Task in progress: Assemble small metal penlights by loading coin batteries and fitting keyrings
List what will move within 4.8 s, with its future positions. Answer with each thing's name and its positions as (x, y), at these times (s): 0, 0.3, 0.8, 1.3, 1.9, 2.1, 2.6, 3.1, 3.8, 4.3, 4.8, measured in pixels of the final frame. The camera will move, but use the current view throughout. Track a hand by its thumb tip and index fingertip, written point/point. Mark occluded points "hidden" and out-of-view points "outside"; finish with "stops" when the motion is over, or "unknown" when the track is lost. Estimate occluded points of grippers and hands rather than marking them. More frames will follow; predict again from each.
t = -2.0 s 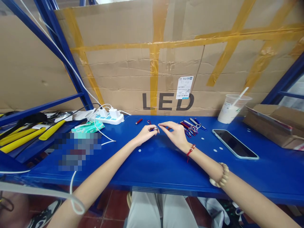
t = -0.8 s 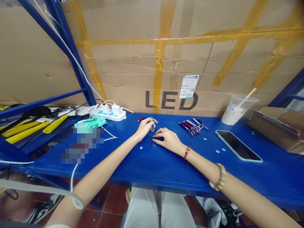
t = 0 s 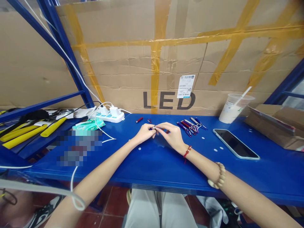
blue metal penlight barrel: (152, 129) (152, 129) (143, 120) (147, 124) (153, 129) (152, 128) (153, 130) (153, 130) (145, 127) stops
left hand: (153, 132)/(158, 135) (153, 133)/(154, 137) (142, 125)/(144, 121) (152, 124)/(150, 124) (158, 131)/(156, 131) (157, 131)/(154, 131) (157, 133)/(158, 132) (155, 131)/(155, 131) (146, 131)/(147, 128) (148, 132)/(146, 126) (152, 131)/(147, 125)
right hand: (157, 128)/(155, 129) (156, 130)/(153, 131) (154, 137)/(151, 129) (155, 136)/(153, 135) (156, 129)/(154, 129) (160, 126)/(158, 125) (157, 128)/(155, 128) (156, 129)/(156, 128) (160, 127)/(157, 126) (159, 128)/(156, 128) (158, 130)/(155, 128)

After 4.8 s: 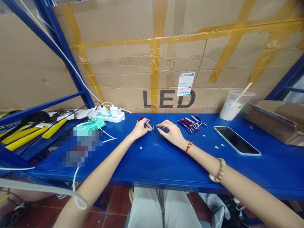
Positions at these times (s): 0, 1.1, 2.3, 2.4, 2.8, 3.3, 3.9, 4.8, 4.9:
blue metal penlight barrel: (145, 125) (154, 129) (154, 130) (154, 130) (142, 120) (145, 127) (146, 122) (156, 129) (156, 127)
small penlight end cap with keyring: hidden hidden hidden hidden (153, 129) (153, 129) (156, 126) (159, 126) (161, 125)
left hand: (153, 130)/(147, 124) (163, 134)/(159, 131) (160, 133)/(158, 133) (161, 134)/(160, 134) (146, 122)/(144, 120) (147, 133)/(145, 128) (160, 124)/(150, 123) (163, 131)/(160, 131) (161, 127)/(161, 131)
right hand: (159, 129)/(156, 127) (160, 127)/(157, 125) (159, 129)/(154, 128) (158, 129)/(156, 130) (162, 125)/(159, 123) (156, 133)/(152, 128) (157, 126)/(157, 127) (161, 125)/(160, 125) (162, 124)/(162, 125)

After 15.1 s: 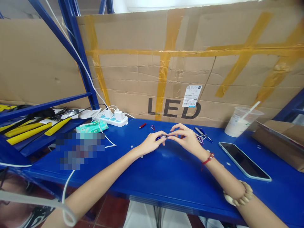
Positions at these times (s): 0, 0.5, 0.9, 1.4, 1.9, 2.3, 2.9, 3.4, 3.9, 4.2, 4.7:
left hand: (166, 137)/(168, 139) (167, 141)/(169, 143) (166, 142)/(169, 141) (167, 139)/(168, 138) (168, 141)/(169, 141) (168, 139)/(167, 140) (165, 140)/(165, 141) (166, 138)/(168, 136) (169, 137)/(170, 137) (168, 140)/(170, 139) (167, 140)/(173, 135)
right hand: (169, 136)/(167, 136) (167, 137)/(168, 140) (167, 139)/(168, 142) (168, 136)/(168, 135) (169, 138)/(170, 139) (170, 137)/(170, 139) (168, 139)/(169, 142) (169, 137)/(169, 135) (170, 136)/(170, 136) (169, 138)/(169, 139) (168, 139)/(170, 141)

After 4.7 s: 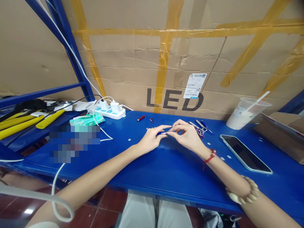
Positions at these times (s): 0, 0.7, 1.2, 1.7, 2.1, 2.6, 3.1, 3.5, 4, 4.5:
left hand: (167, 134)/(173, 128) (168, 133)/(169, 124) (166, 135)/(170, 132) (167, 133)/(167, 133) (168, 133)/(166, 134) (169, 136)/(170, 130) (167, 135)/(171, 130) (168, 134)/(170, 128) (168, 134)/(169, 134) (168, 139)/(169, 141)

